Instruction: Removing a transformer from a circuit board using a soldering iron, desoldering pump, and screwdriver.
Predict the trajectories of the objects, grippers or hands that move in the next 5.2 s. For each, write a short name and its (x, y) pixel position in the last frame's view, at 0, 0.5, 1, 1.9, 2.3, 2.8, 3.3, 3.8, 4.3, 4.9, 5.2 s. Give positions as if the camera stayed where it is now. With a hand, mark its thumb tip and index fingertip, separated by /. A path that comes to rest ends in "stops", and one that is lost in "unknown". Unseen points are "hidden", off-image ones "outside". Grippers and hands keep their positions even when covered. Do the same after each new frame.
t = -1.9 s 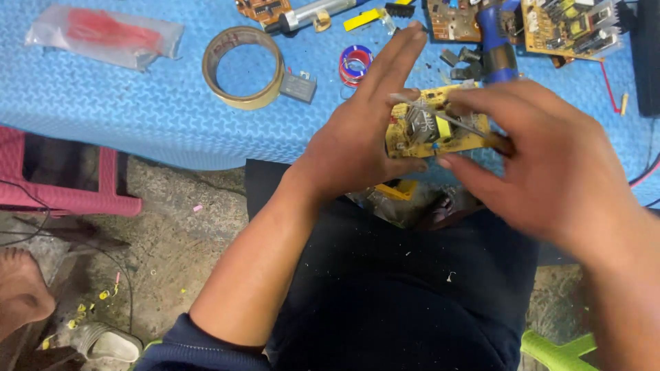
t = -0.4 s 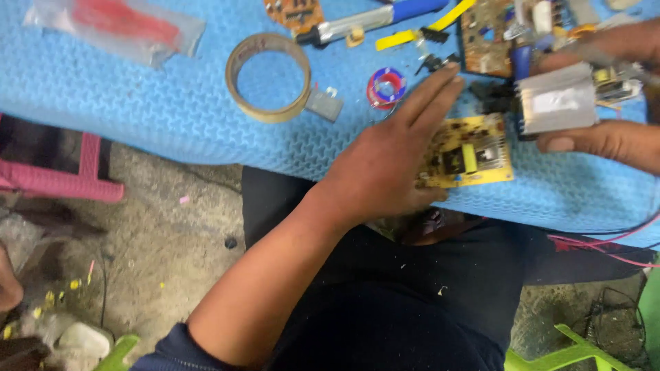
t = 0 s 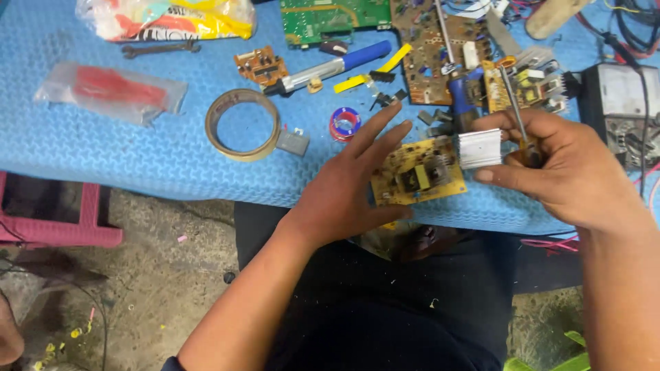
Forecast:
small yellow circuit board with transformer: (418, 172) (431, 169) (433, 167) (433, 167) (433, 167) (433, 167) (431, 167) (430, 166) (429, 165) (449, 162) (450, 167)
silver finned heatsink: (480, 148) (503, 143) (505, 167) (363, 31) outside hidden hidden hidden hidden hidden hidden
small screwdriver with black and amber handle: (524, 139) (543, 129) (528, 155) (556, 184) (559, 186) (555, 186) (503, 183) (486, 184) (485, 181) (526, 229) (505, 233)
left hand: (410, 213)/(414, 124) (423, 196)/(426, 154) (514, 190)/(521, 133) (374, 50)/(371, 12) outside (434, 55)/(413, 42) (417, 199)/(403, 161) (410, 182)/(406, 167) (412, 179)/(411, 164) (459, 186)/(465, 147) (450, 194)/(464, 145)
right hand: (482, 176)/(476, 130) (504, 173)/(495, 119) (502, 197)/(476, 143) (526, 191)/(518, 163) (528, 187)/(515, 163) (524, 192)/(514, 166) (472, 198)/(471, 170) (457, 200)/(457, 168) (456, 193)/(454, 159) (514, 238)/(504, 198) (499, 249)/(487, 211)

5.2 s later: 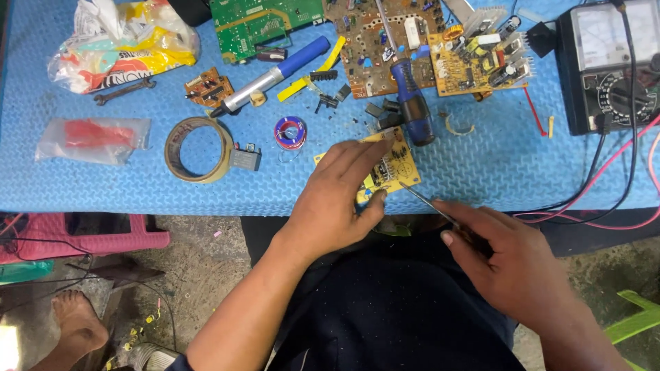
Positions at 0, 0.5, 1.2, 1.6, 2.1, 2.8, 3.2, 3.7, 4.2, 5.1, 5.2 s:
small yellow circuit board with transformer: (375, 168) (374, 169) (374, 166) (375, 171) (406, 177) (404, 174) (397, 188) (370, 183) (361, 185) stops
small screwdriver with black and amber handle: (454, 223) (441, 224) (480, 204) (489, 195) (456, 210) (448, 217) (472, 196) (410, 189) (369, 175) (357, 184) (358, 183)
left hand: (383, 193)/(388, 143) (396, 200)/(391, 145) (394, 188)/(384, 145) (369, 202)/(373, 158) (373, 193)/(398, 159) (389, 196)/(382, 152) (375, 209)/(374, 166) (366, 210)/(345, 161) (350, 201)/(325, 162) (345, 194)/(325, 164) (345, 196)/(324, 162)
right hand: (448, 239)/(436, 201) (435, 240)/(422, 202) (478, 223)/(472, 191) (470, 205)/(461, 179) (428, 223)/(430, 198) (424, 225)/(428, 199) (450, 212)/(464, 172) (368, 214)/(389, 153) (341, 200)/(349, 156) (343, 185)/(347, 164) (342, 188)/(347, 163)

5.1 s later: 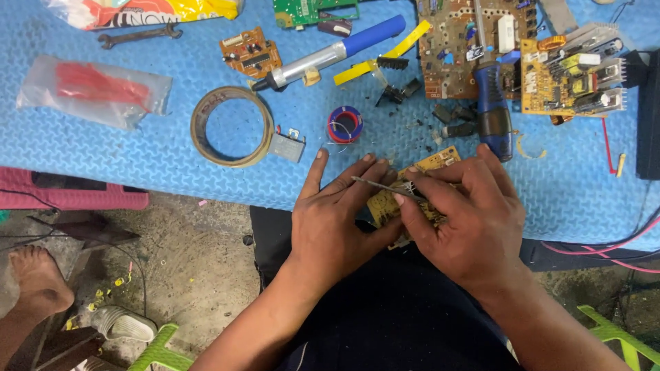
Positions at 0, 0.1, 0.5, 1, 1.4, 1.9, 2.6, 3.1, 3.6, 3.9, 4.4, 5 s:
small yellow circuit board with transformer: (412, 193) (412, 194) (427, 202) (440, 207) (440, 206) (431, 201) (429, 196) (422, 199) (420, 200) (433, 198) (431, 195) (443, 207)
small screwdriver with black and amber handle: (419, 198) (420, 197) (528, 218) (511, 236) (498, 220) (500, 218) (499, 218) (490, 218) (484, 224) (514, 233) (507, 234) (520, 222)
left hand: (402, 207)/(387, 170) (403, 209)/(387, 168) (413, 219)/(402, 165) (420, 219)/(429, 192) (422, 215)/(443, 184) (449, 299)/(438, 196) (404, 186)/(419, 178) (413, 164)/(420, 175) (423, 208)/(418, 159) (414, 210)/(419, 171) (409, 209)/(409, 168) (411, 240)/(401, 202)
right hand: (401, 197)/(410, 173) (400, 199)/(411, 172) (474, 208)/(499, 171) (467, 237)/(481, 210) (471, 215)/(474, 196) (467, 215)/(472, 195) (466, 210)/(467, 194) (465, 212)/(465, 195) (462, 220)/(462, 200) (476, 238)/(481, 204) (506, 256)/(500, 218) (484, 250)/(495, 196)

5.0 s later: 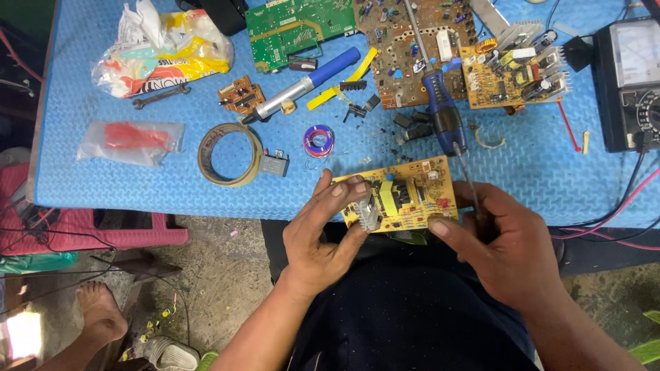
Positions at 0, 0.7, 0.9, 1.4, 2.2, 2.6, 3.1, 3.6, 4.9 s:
small yellow circuit board with transformer: (396, 196) (391, 205) (385, 205) (390, 207) (389, 208) (388, 207) (388, 207) (389, 206) (391, 202)
small screwdriver with black and amber handle: (476, 204) (472, 225) (479, 197) (443, 219) (435, 215) (435, 217) (441, 217) (440, 216) (424, 213)
left hand: (366, 224)/(342, 190) (373, 215)/(370, 172) (370, 202)/(373, 162) (375, 206)/(388, 161) (378, 205)/(385, 166) (379, 206)/(384, 167) (378, 205)/(386, 166) (376, 212)/(386, 171) (375, 211)/(377, 179)
right hand: (445, 232)/(455, 184) (439, 234)/(443, 206) (483, 227)/(480, 197) (449, 243)/(435, 211) (436, 240)/(421, 204) (434, 230)/(419, 206) (440, 229)/(425, 204) (440, 228)/(429, 212) (435, 234)/(415, 200)

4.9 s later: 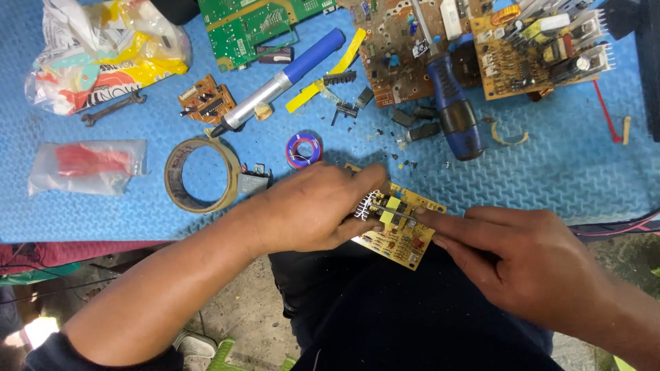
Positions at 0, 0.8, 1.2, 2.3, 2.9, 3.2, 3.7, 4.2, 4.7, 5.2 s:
small yellow circuit board with transformer: (394, 218) (391, 218) (390, 221) (387, 223) (390, 226) (394, 225) (392, 226) (393, 224) (392, 223) (400, 234)
small screwdriver with black and amber handle: (433, 227) (431, 224) hidden hidden (551, 144) stops
large screwdriver with blue and black handle: (435, 55) (435, 55) (435, 55) (439, 56) (569, 228) (537, 284) (529, 280) stops
left hand: (375, 230)/(375, 192) (374, 231)/(381, 189) (375, 235)/(382, 188) (374, 232)/(382, 191) (373, 229)/(381, 192) (374, 227)/(386, 194) (374, 228)/(386, 194) (372, 227)/(384, 193) (372, 229)/(386, 185) (392, 195)/(421, 136)
right hand: (447, 252)/(422, 212) (455, 246)/(417, 214) (507, 227)/(480, 182) (445, 136)/(471, 59) (601, 281)/(597, 230) (558, 355)/(557, 304) (580, 338)/(566, 275) (576, 342)/(561, 275) (569, 326)/(557, 269) (581, 320)/(554, 259)

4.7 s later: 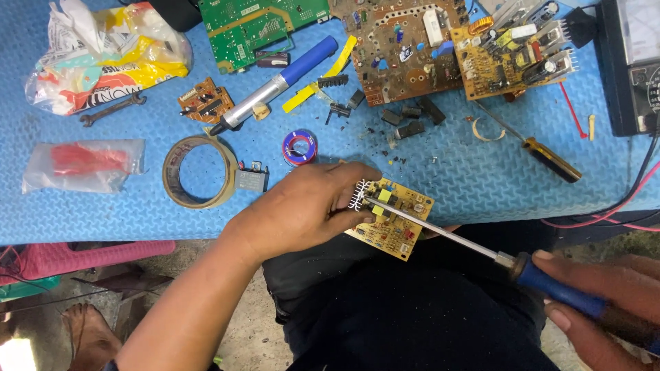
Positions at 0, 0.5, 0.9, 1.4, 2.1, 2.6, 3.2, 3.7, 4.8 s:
small yellow circuit board with transformer: (386, 214) (395, 211) (396, 207) (394, 198) (395, 194) (396, 194) (397, 213) (401, 216) (387, 216)
large screwdriver with blue and black handle: (514, 263) (510, 266) (510, 266) (516, 277) (518, 284) (517, 282) (514, 271) (508, 255) (618, 113)
left hand: (367, 221)/(379, 178) (387, 174)/(412, 124) (355, 112)/(434, 117) (359, 108)/(440, 118) (361, 107)/(449, 127) (362, 112)/(450, 127) (358, 117)/(450, 124) (364, 119)/(430, 134) (365, 216)/(377, 170)
right hand: (551, 308)/(538, 255) (563, 302)/(535, 248) (556, 302)/(527, 241) (559, 324)/(530, 256) (552, 329)/(542, 265) (556, 326)/(542, 267) (554, 314)/(532, 273) (566, 303)/(535, 244) (609, 168)/(650, 118)

